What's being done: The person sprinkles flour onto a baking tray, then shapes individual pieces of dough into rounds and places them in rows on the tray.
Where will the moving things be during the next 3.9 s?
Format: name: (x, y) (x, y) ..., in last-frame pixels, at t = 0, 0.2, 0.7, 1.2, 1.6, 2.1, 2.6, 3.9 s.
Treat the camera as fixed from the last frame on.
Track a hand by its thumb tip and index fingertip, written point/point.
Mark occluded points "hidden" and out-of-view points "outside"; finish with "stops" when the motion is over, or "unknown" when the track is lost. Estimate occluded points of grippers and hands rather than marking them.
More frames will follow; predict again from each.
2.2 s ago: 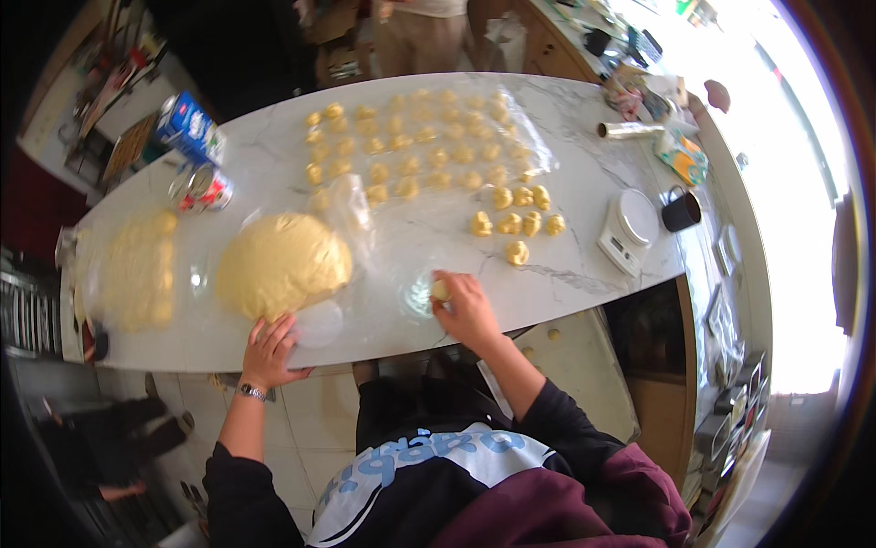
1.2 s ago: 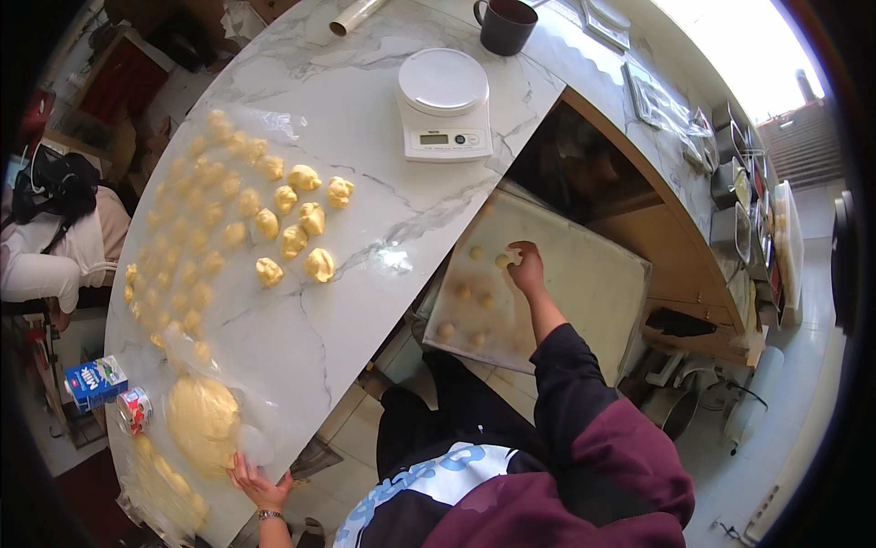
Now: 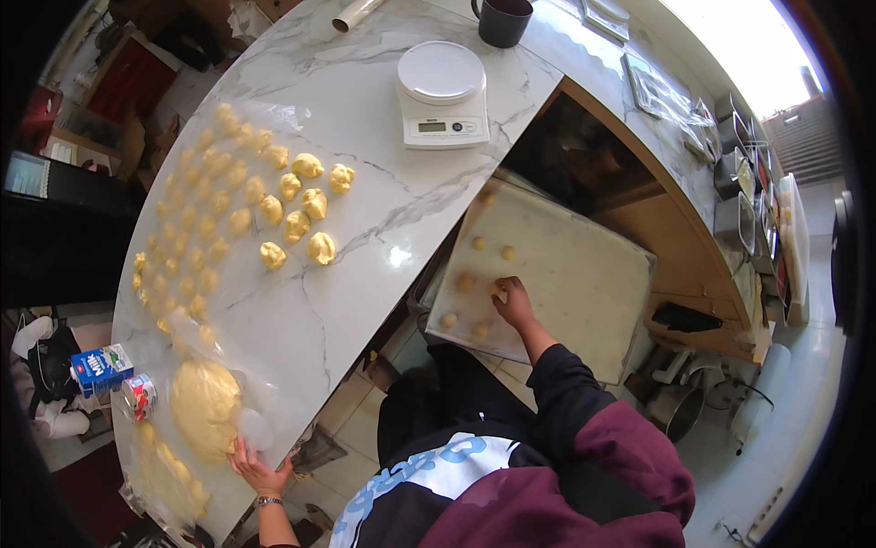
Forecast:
small yellow dough piece: (320, 248) (320, 248) (298, 259) (317, 364) (305, 345) (309, 321) (290, 296) (511, 267)
left hand: (283, 455)/(250, 444) (288, 456)/(254, 445) (296, 448)/(264, 440) (302, 448)/(267, 436) (301, 446)/(266, 435) (298, 444)/(264, 433) (299, 447)/(264, 436) (287, 457)/(251, 446)
right hand: (492, 297)/(495, 281) (494, 264)/(501, 250) (314, 271)/(301, 264) (318, 359)/(307, 361) (305, 338)/(296, 335) (303, 318)/(298, 316) (291, 299)/(284, 295) (512, 265)/(507, 261)

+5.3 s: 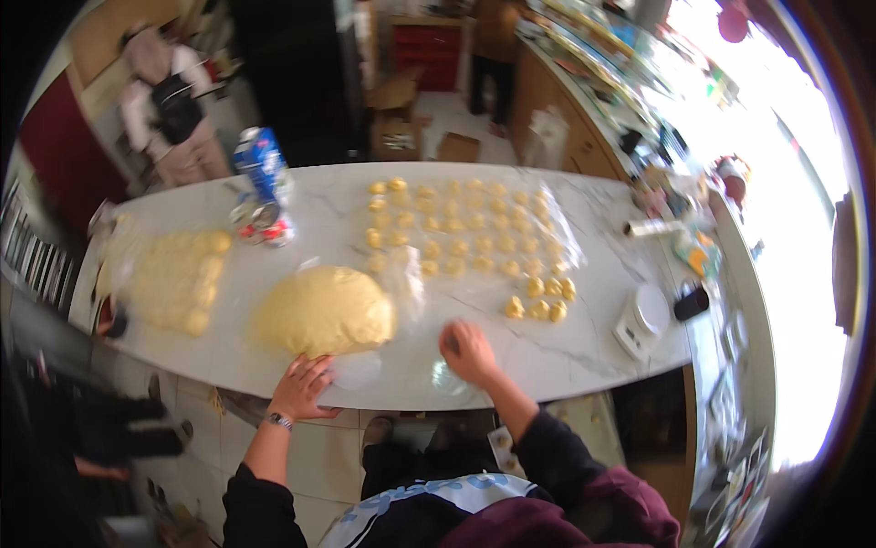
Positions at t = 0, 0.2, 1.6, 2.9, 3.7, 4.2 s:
small yellow dough piece: (453, 342) (503, 369) (472, 370) (477, 378) (523, 484) hidden
left hand: (340, 414)/(333, 383) (347, 411)/(340, 377) (348, 409)/(338, 374) (331, 406)/(325, 374) (322, 391)/(315, 360) (321, 397)/(313, 365)
right hand: (447, 353)/(452, 347) (494, 361)/(501, 361) (470, 366)/(473, 362) (470, 377)/(472, 363) (516, 486)/(528, 480) (573, 397)/(582, 389)

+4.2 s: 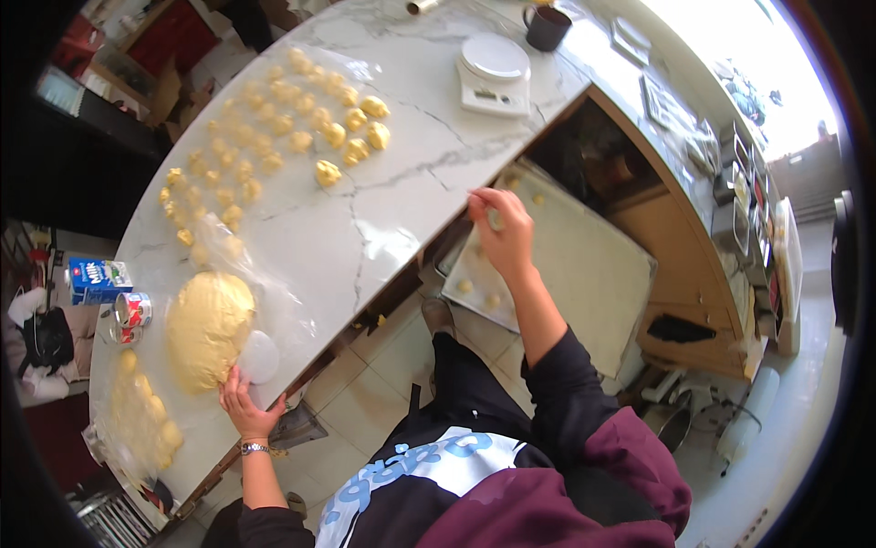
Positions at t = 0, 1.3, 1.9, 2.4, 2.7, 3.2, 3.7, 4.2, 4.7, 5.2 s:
small yellow dough piece: (376, 136) (350, 273) (322, 231) (328, 266) (348, 247) (336, 222) (326, 259) (409, 330) (537, 284) hidden
left hand: (278, 392)/(245, 376) (295, 391)/(259, 377) (299, 387)/(262, 371) (295, 389)/(260, 377) (294, 385)/(259, 371) (295, 386)/(260, 373) (294, 389)/(260, 374) (282, 396)/(248, 380) (270, 402)/(235, 383) (280, 395)/(246, 377)
right hand: (474, 207)/(476, 192) (357, 288)/(353, 280) (326, 242)/(323, 233) (337, 268)/(327, 261) (351, 260)/(337, 231) (339, 227)/(335, 220) (339, 259)/(326, 250) (419, 343)/(394, 318) (532, 291)/(540, 279) (432, 184)/(425, 164)

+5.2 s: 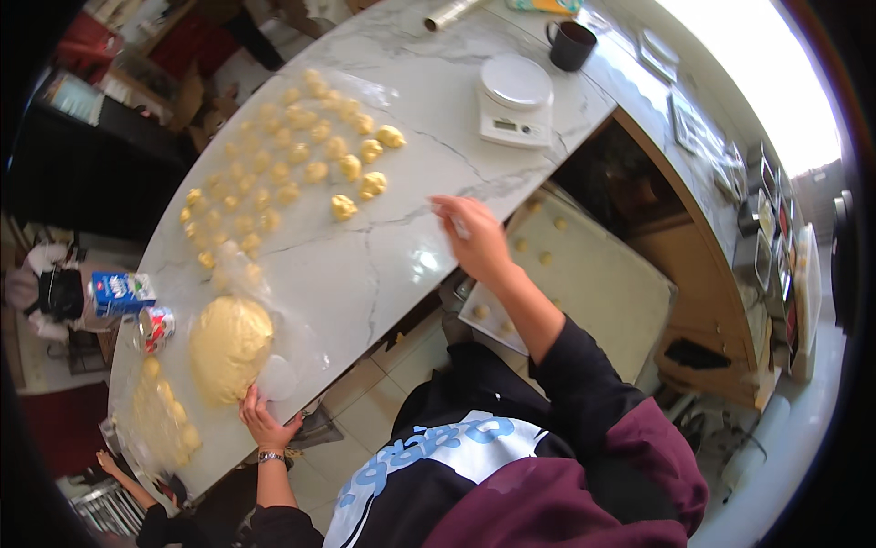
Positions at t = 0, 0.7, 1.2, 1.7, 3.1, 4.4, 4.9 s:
small yellow dough piece: (372, 184) (333, 306) (379, 305) (369, 262) (352, 299) hidden hidden
small yellow dough piece: (390, 136) (390, 136) (390, 136) (390, 136) (390, 136) (390, 136) (389, 169)
left hand: (297, 411)/(264, 394) (314, 404)/(284, 394) (313, 406)/(281, 393) (314, 405)/(281, 392) (309, 410)/(274, 398) (295, 417)/(262, 400) (310, 412)/(276, 400)
right hand: (442, 221)/(435, 202) (335, 308)/(333, 304) (378, 311)/(378, 300) (364, 256)/(362, 251) (363, 300)/(351, 278) (526, 208)/(526, 194) (389, 177)/(381, 175)

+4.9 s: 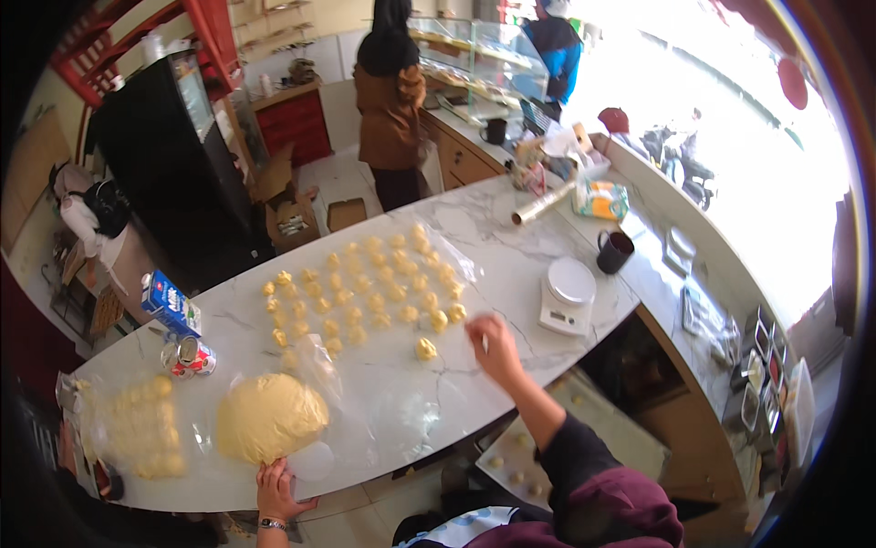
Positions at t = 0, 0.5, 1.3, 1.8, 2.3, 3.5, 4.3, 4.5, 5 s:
small yellow dough piece: (478, 329) (422, 444) (426, 434) (442, 394) (412, 393) (577, 447) (599, 415) stops
small yellow dough piece: (426, 348) (426, 348) (426, 348) (426, 348) (426, 348) (426, 348) (426, 348) (433, 351) (405, 372)
left hand: (315, 498)/(290, 474) (323, 496)/(295, 474) (324, 495)/(296, 472) (324, 493)/(297, 472) (323, 492)/(297, 471) (296, 500)/(271, 466) (304, 497)/(279, 467) (313, 499)/(283, 466) (291, 460)/(237, 446)
right hand: (475, 335)/(470, 331) (419, 453)/(416, 448) (422, 440)/(422, 434) (435, 399)/(435, 394) (409, 395)/(408, 389) (577, 447)/(576, 442) (505, 380)/(501, 366) (431, 357)/(423, 346) (402, 371)/(399, 362)

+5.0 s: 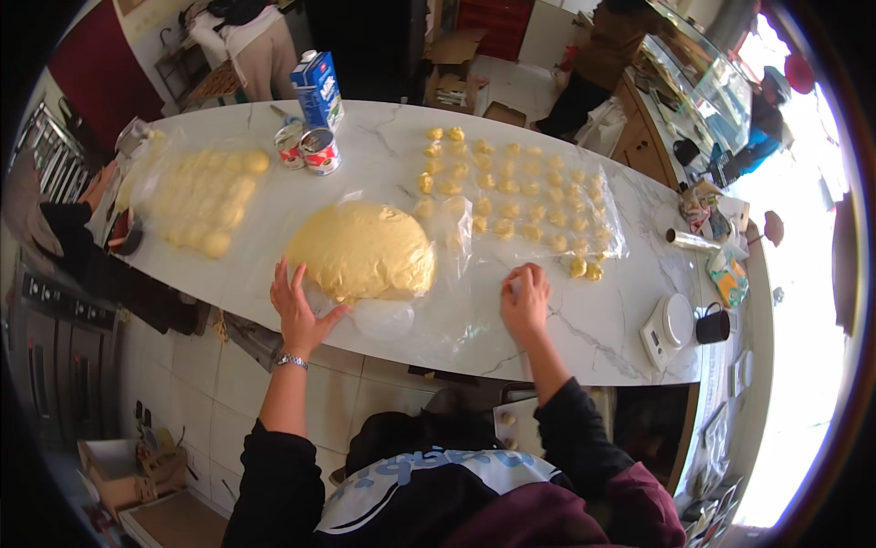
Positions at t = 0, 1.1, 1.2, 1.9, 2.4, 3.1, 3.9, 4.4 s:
small yellow dough piece: (517, 289) (535, 307) (524, 302) (510, 328) (527, 342) (495, 412) (529, 489) hidden
right hand: (510, 285)/(515, 276) (525, 312)/(531, 307) (516, 299)/(521, 296) (508, 343)/(521, 315) (513, 342)/(517, 331) (488, 419)/(501, 397) (522, 481)/(535, 478) (572, 270)/(577, 260)

